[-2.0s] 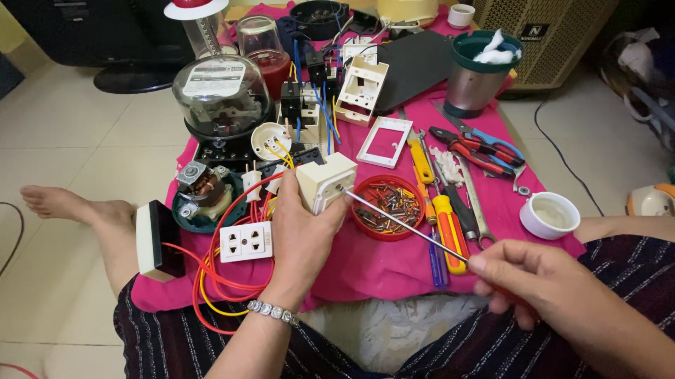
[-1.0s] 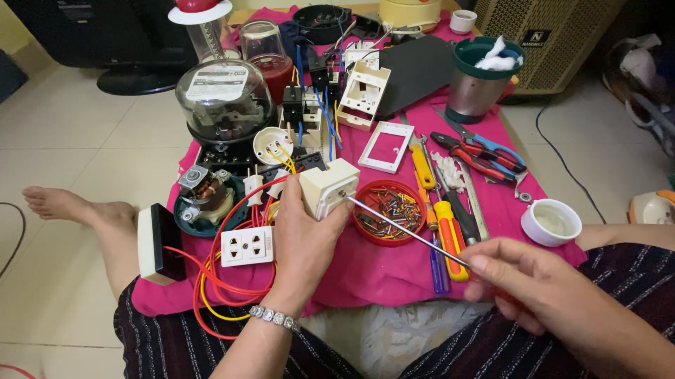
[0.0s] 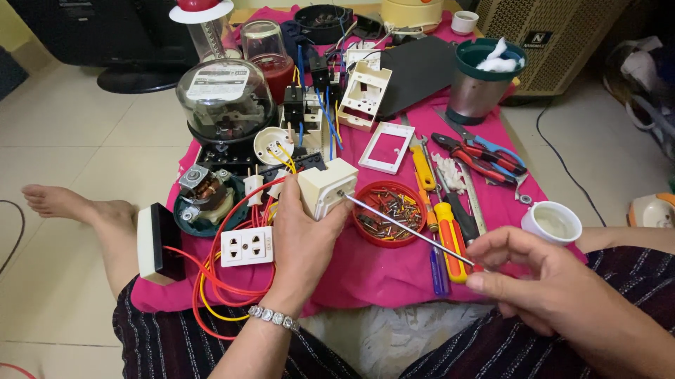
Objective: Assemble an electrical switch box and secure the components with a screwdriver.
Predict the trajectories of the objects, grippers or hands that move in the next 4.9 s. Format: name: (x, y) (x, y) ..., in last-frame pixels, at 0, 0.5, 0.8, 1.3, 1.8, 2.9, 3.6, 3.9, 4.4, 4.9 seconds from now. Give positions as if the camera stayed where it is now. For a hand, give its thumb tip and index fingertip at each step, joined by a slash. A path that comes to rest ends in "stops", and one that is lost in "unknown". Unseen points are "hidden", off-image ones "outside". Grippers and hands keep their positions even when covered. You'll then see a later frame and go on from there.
long red-handled screwdriver: (451, 253) (451, 252) (447, 256) (448, 254) (449, 256) (443, 251) (443, 250) (440, 256) (436, 262) (442, 256)
left hand: (347, 206)/(319, 186) (346, 208)/(320, 189) (346, 208)/(320, 189) (347, 204)/(315, 190) (346, 206)/(313, 189) (342, 205)/(314, 189) (338, 203)/(312, 182) (337, 205)/(312, 184) (337, 205)/(308, 178) (339, 207)/(311, 187)
right hand: (475, 281)/(471, 258) (476, 274)/(470, 265) (474, 272)/(462, 265) (470, 275)/(468, 261) (467, 283)/(468, 264) (484, 257)/(470, 275) (469, 281)/(463, 263) (471, 259)/(459, 294) (455, 279)/(446, 275) (465, 277)/(463, 271)

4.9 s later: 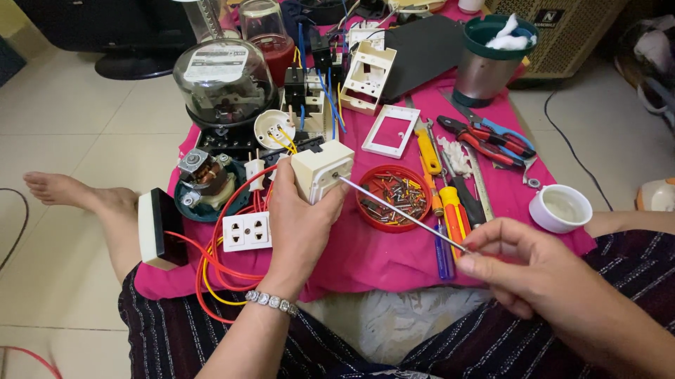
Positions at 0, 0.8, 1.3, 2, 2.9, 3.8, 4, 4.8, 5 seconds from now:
cream electrical switch box: (322, 171) (321, 168) (323, 168) (325, 169) (326, 168) (326, 168) (325, 168) (326, 179) (326, 184)
right hand: (468, 261)/(466, 255) (466, 253)/(458, 243) (473, 251)/(465, 246) (477, 237)/(443, 239) (481, 233)/(447, 238) (475, 249)/(449, 245) (477, 244)/(446, 245) (468, 247)/(443, 238) (464, 248)/(440, 240)

